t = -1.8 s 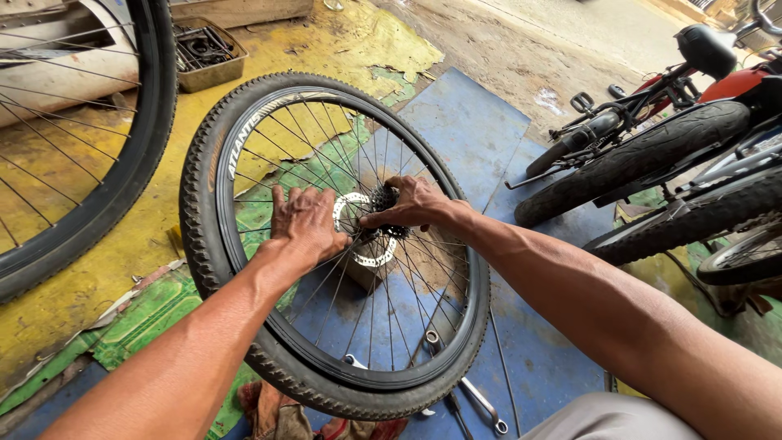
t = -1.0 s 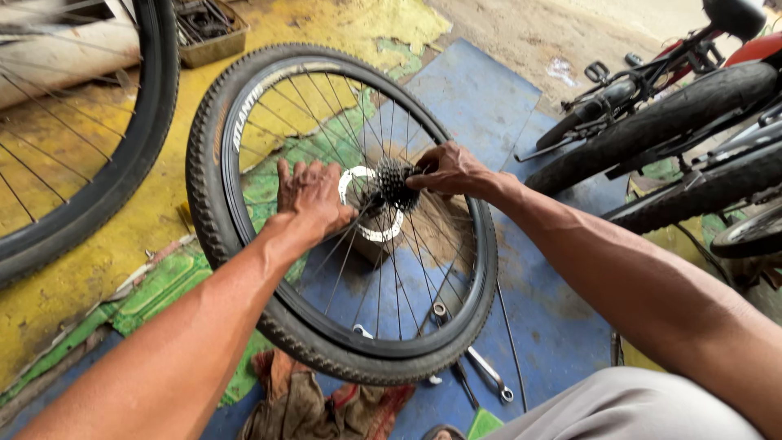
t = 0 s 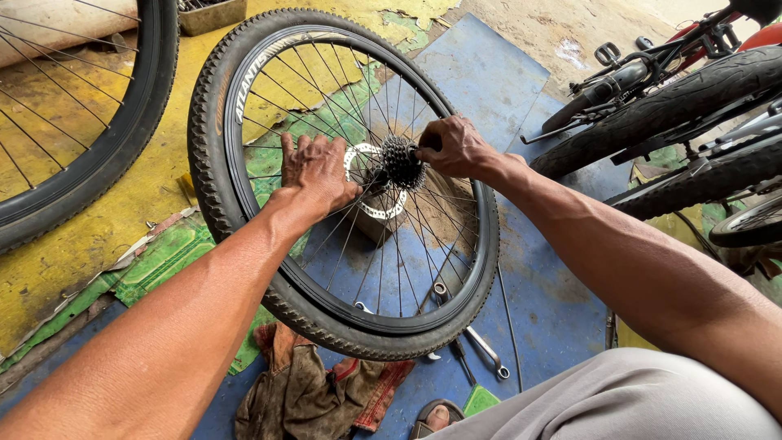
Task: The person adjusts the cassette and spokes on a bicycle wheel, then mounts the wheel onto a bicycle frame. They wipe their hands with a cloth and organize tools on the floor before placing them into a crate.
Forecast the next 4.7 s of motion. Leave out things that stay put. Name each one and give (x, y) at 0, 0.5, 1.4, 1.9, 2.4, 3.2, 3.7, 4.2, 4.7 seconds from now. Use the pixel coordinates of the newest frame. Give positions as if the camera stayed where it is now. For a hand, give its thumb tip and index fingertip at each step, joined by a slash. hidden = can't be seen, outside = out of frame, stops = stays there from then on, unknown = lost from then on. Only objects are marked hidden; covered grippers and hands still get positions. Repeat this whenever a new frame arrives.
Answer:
bicycle wheel with cassette and disc rotor: (348, 185) (350, 174) (347, 155) (358, 132) (350, 126) (350, 117) (353, 110) (361, 104) (371, 97)
left hand: (362, 191)/(337, 151) (363, 178)/(341, 142) (351, 158)/(332, 123) (364, 134)/(346, 99) (357, 128)/(339, 97) (357, 119)/(339, 85) (359, 112)/(341, 78) (366, 107)/(350, 73) (375, 101)/(358, 68)
right hand: (418, 154)/(424, 149) (411, 146)/(422, 142) (399, 124)/(407, 126) (412, 101)/(422, 105) (403, 98)/(413, 99) (404, 90)/(410, 97) (407, 82)/(413, 86) (414, 75)/(421, 79) (425, 70)/(427, 71)

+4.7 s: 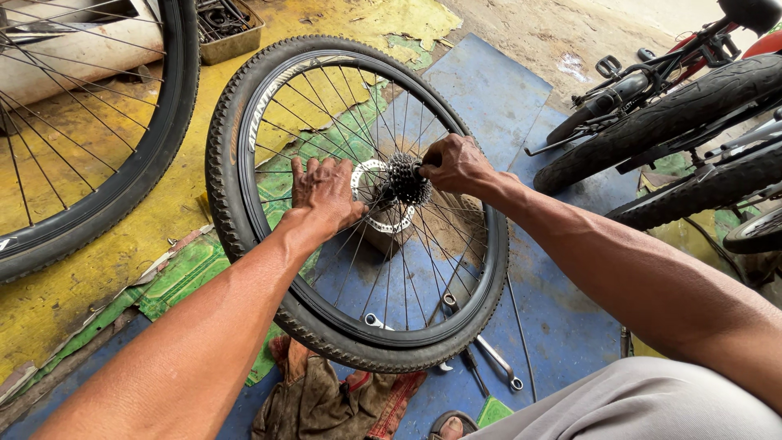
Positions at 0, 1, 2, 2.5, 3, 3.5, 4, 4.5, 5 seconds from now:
bicycle wheel with cassette and disc rotor: (360, 203) (364, 194) (364, 189) (365, 189) (367, 181) (365, 178) (365, 172) stops
left hand: (364, 209)/(345, 174) (369, 201)/(352, 161) (368, 193)/(349, 159) (366, 194)/(349, 159) (373, 187)/(354, 153) (371, 185)/(353, 148) (372, 180)/(354, 144) stops
right hand: (421, 170)/(424, 168) (425, 165)/(421, 158) (422, 156)/(422, 147) (427, 156)/(425, 151) (429, 156)/(433, 149) (424, 152)/(430, 147) (425, 150)/(430, 141) (422, 151)/(425, 140) (420, 150)/(424, 139)

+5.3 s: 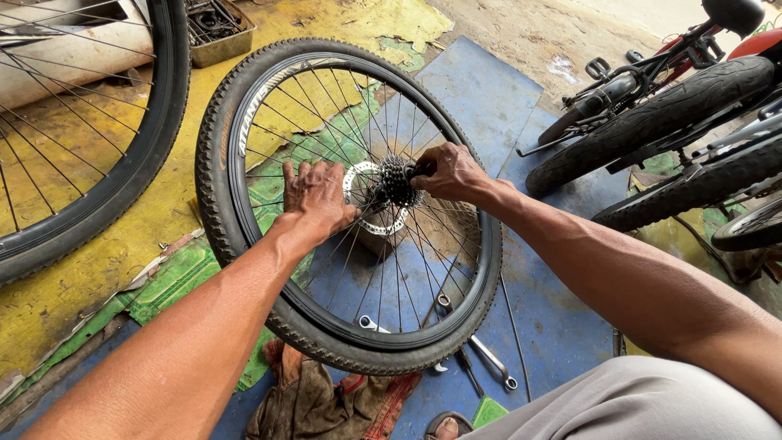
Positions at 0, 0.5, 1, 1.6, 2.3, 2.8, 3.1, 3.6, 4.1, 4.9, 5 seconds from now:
bicycle wheel with cassette and disc rotor: (352, 205) (353, 203) (351, 199) (343, 189) (336, 179) (317, 174) (323, 150) (343, 134) (343, 138) (329, 146) (328, 159)
left hand: (357, 214)/(338, 175) (360, 212)/(337, 175) (356, 211)/(337, 171) (347, 199)/(330, 165) (354, 191)/(335, 146) (337, 190)/(325, 156) (341, 164)/(335, 152) (362, 135)/(353, 98) (373, 134)/(341, 93) (290, 78)/(264, 43) (286, 93)/(260, 61)
right hand: (415, 182)/(419, 169) (418, 182)/(421, 169) (416, 180)/(415, 166) (410, 175)/(414, 160) (409, 168)/(416, 147) (407, 170)/(411, 163) (432, 193)/(434, 193) (431, 169)/(439, 158) (387, 156)/(413, 173) (342, 100)/(371, 112) (338, 112)/(370, 125)

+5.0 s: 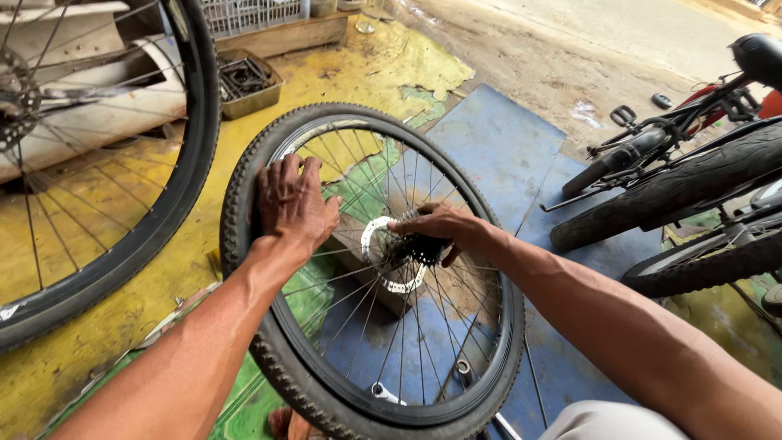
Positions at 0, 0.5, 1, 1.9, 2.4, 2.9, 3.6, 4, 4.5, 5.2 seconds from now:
bicycle wheel with cassette and disc rotor: (375, 269) (371, 283) (362, 290) (313, 163) outside hidden hidden hidden hidden hidden
left hand: (339, 204)/(316, 172) (268, 205)/(228, 153) (273, 180)/(223, 178) outside unknown
right hand: (390, 225)/(415, 226) (386, 248)/(413, 235) (391, 264)/(420, 250) (386, 226)/(429, 206) (449, 20)/(485, 63) unknown

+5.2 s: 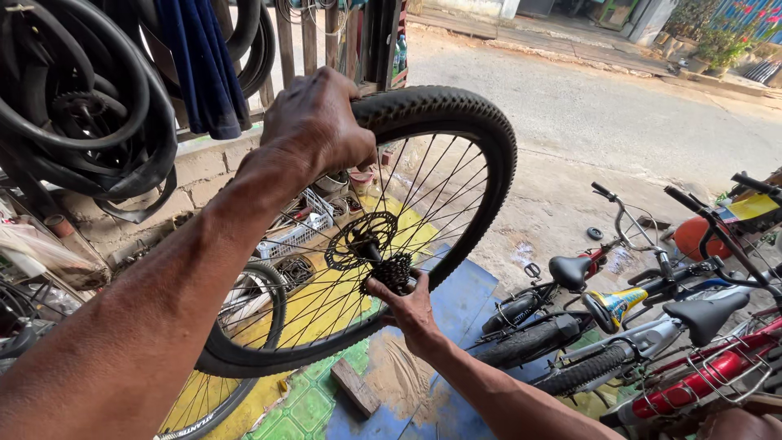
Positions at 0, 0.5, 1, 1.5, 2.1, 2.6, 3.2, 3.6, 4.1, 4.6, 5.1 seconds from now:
bicycle wheel with cassette and disc rotor: (360, 238) (354, 229) (327, 238) (290, 319) outside outside outside outside outside outside outside
left hand: (362, 150)/(356, 123) (355, 144)/(345, 102) (295, 154)/(278, 114) (243, 282)/(234, 254) outside outside outside outside outside outside outside
right hand: (370, 285)/(404, 270) (381, 265)/(385, 267) (359, 269)/(367, 272) (342, 317)/(331, 340) (341, 390)/(363, 384) outside/(213, 374) outside outside outside outside outside

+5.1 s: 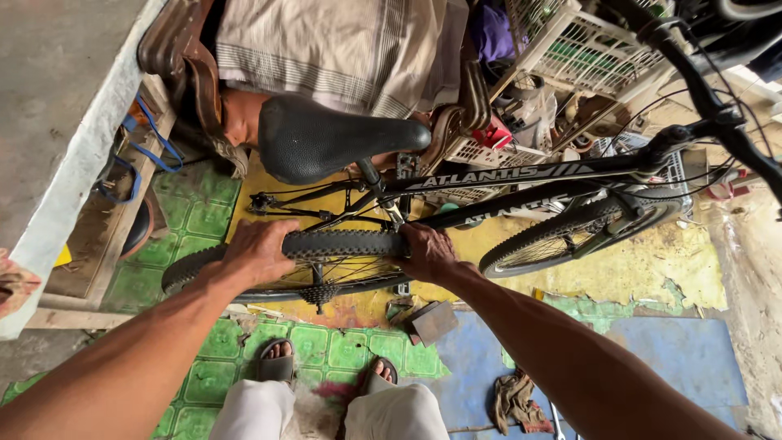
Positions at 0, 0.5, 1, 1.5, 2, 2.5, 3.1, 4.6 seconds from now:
bicycle wheel with cassette and disc rotor: (305, 265) (305, 252) (303, 241) stops
pink cloth: (15, 285) (15, 285) (15, 285) (15, 285) (15, 285) outside outside (217, 215)
left hand: (285, 265)/(292, 227) (293, 234)/(299, 208) (303, 220)/(297, 182) (283, 227)/(269, 178) (200, 229)/(153, 194) outside outside (223, 175)/(225, 180)
right hand: (387, 261)/(401, 238) (384, 239)/(400, 221) (396, 223)/(406, 194) (392, 223)/(411, 190) (335, 254)/(350, 234) (172, 226)/(189, 193) (48, 162)/(53, 164) (235, 185)/(225, 166)

